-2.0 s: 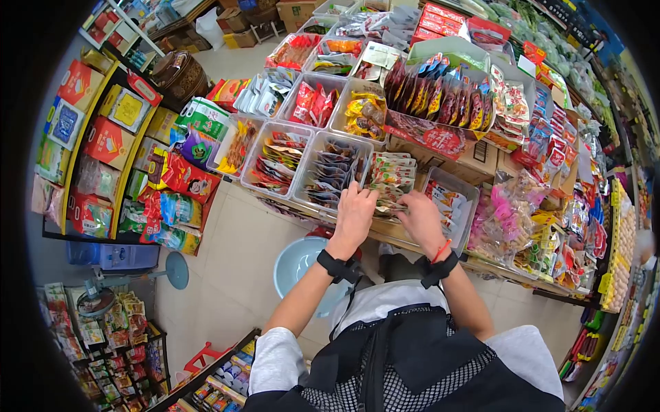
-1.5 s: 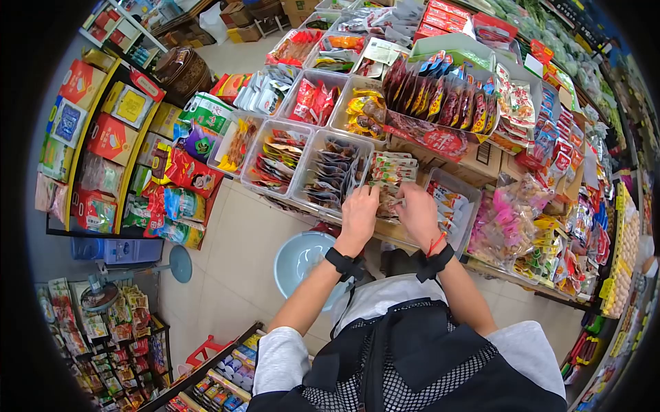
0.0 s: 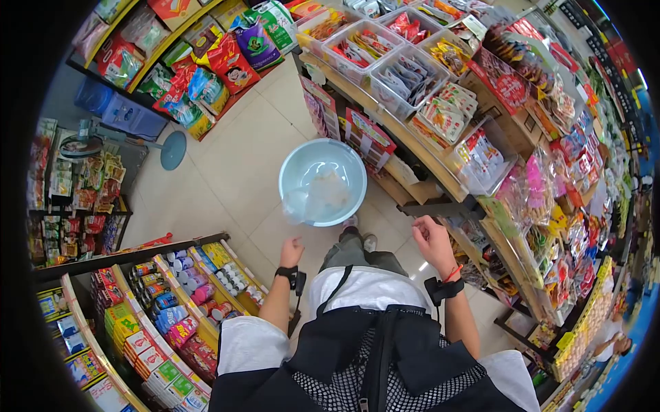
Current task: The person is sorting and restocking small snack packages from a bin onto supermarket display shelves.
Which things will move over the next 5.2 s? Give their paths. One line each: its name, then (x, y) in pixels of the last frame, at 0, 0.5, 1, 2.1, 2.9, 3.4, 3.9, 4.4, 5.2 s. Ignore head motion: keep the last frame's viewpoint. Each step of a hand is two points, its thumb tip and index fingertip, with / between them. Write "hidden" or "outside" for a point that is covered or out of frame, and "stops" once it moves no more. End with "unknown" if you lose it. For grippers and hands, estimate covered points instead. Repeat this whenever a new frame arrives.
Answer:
clear plastic bag: (313, 198) (322, 196) (308, 200) (293, 208) (318, 206) (288, 224) (294, 225) (326, 196) (308, 176)
bunch of small white snack packets: (330, 188) (330, 188) (311, 186) (298, 195) (346, 206) (334, 204) (323, 203) (276, 181) (274, 194)
left hand: (303, 248)/(301, 238) (347, 230)/(347, 218) (304, 215)/(312, 213) (311, 198)/(306, 195) (339, 210)/(346, 202) (333, 235)/(346, 230) (323, 211)/(332, 204) (279, 177)/(281, 166) (253, 186)/(269, 171)
right hand: (415, 230)/(417, 227) (400, 246)/(402, 241) (312, 210)/(316, 205) (301, 201)/(302, 197) (296, 198)/(298, 195) (298, 191)/(297, 184) (340, 216)/(341, 209) (354, 202)/(360, 197) (287, 201)/(294, 192)

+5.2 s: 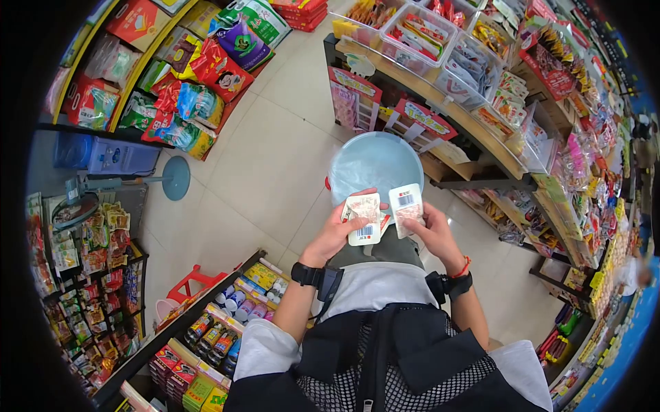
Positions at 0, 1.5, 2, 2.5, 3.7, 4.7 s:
bunch of small white snack packets: (379, 215) (530, 256) (539, 213) (535, 143) (527, 115) (514, 88)
left hand: (369, 217)/(374, 192) (538, 266)/(536, 251) (550, 220)/(542, 207) (556, 141)/(546, 121) (547, 114)/(536, 101) (516, 94)/(520, 87)
right hand: (404, 222)/(403, 208) (542, 263)/(540, 253) (551, 228)/(551, 217) (549, 161)/(539, 153) (542, 126)/(533, 127) (549, 136)/(543, 135)

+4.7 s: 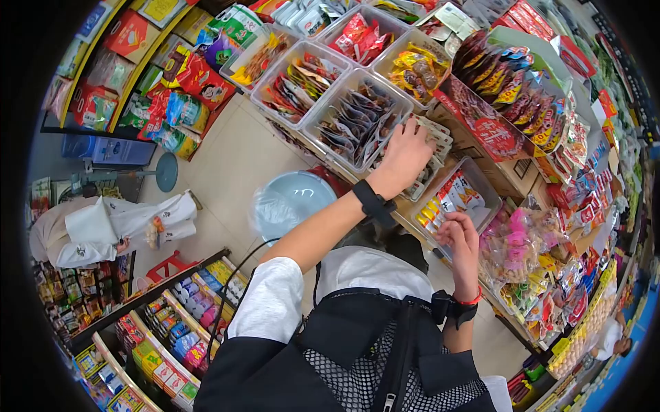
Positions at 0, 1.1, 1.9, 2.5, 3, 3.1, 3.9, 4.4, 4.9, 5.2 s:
clear plastic bag: (280, 211) (280, 211) (280, 211) (265, 237) (273, 269) (275, 272) (311, 234) (310, 224) (311, 232) (303, 228)
left hand: (416, 154)/(428, 143) (340, 265)/(340, 255) (307, 246)/(311, 240) (252, 262)/(251, 259) (270, 293)/(266, 293) (275, 296)/(270, 295) (302, 247)/(302, 239) (301, 243)/(294, 237) (318, 254)/(317, 254) (351, 287)/(355, 289)
right hand: (453, 220)/(446, 216) (455, 253)/(449, 255) (405, 334)/(402, 335) (393, 350)/(390, 350) (394, 359)/(390, 358) (392, 358)/(389, 357) (400, 325)/(396, 323) (378, 340)/(374, 338) (385, 362)/(384, 360) (385, 363)/(386, 365)

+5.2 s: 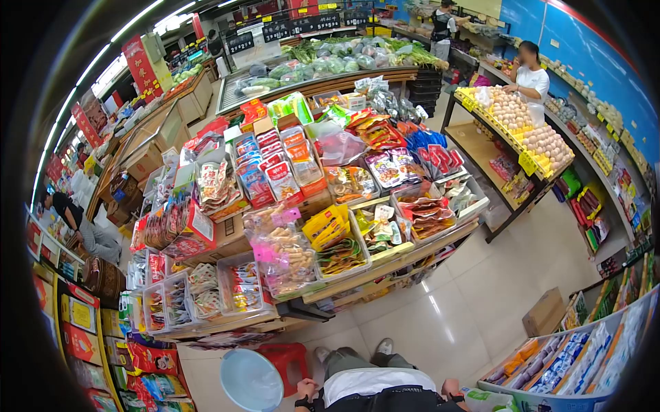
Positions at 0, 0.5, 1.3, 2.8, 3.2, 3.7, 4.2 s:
left hand: (311, 384)/(315, 383) (332, 359)/(330, 364) (364, 337)/(367, 335) (323, 287)/(321, 285) (309, 298)/(308, 296) (346, 370)/(350, 370) (319, 342)/(323, 341)
right hand: (440, 390)/(443, 389) (442, 333)/(439, 335) (447, 205)/(446, 188) (423, 213)/(423, 198) stops

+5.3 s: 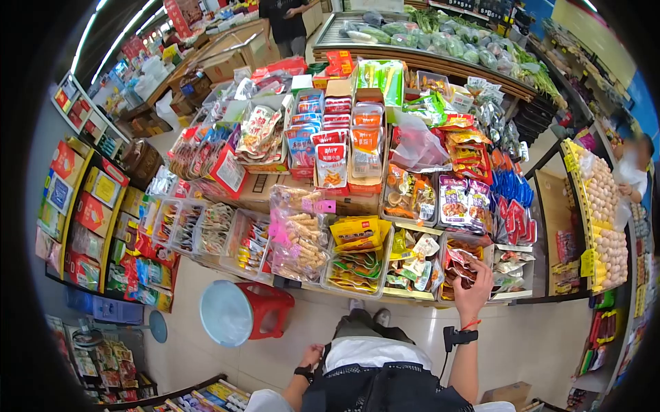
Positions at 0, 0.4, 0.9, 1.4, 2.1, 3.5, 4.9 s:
left hand: (321, 346)/(324, 346) (322, 366)/(323, 366) (325, 365)/(325, 365) (327, 368)/(328, 369) (316, 366)/(319, 364) (232, 257)/(235, 266) (235, 338)/(233, 334)
right hand: (462, 278)/(474, 267) (463, 279)/(475, 269) (463, 280)/(475, 268) (463, 279)/(474, 268) (462, 279)/(471, 266) (381, 274)/(388, 270) (268, 137)/(287, 117)

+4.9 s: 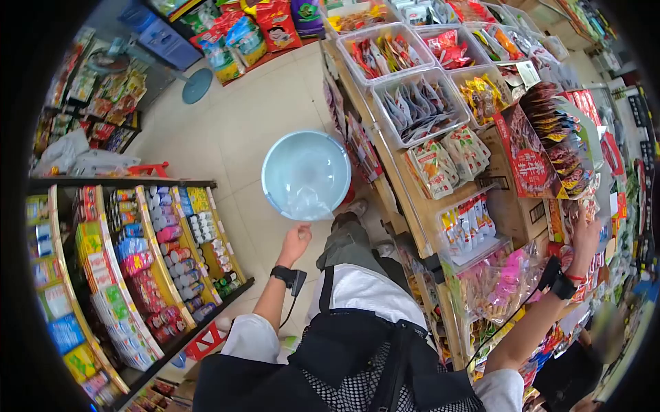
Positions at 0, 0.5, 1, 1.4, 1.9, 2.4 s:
clear plastic bag: (307, 198) (307, 198) (309, 171) (315, 167) (312, 172) (327, 162)
left hand: (307, 232)/(307, 224) (309, 184)/(290, 176) (302, 186)/(301, 178) (300, 185)/(303, 175) (300, 191)/(301, 178) (309, 185)/(312, 176)
right hand: (579, 207)/(592, 211) (592, 213)/(591, 213) (581, 218)/(581, 211) (585, 209)/(586, 215) (586, 192)/(582, 213) (580, 199)/(587, 211)

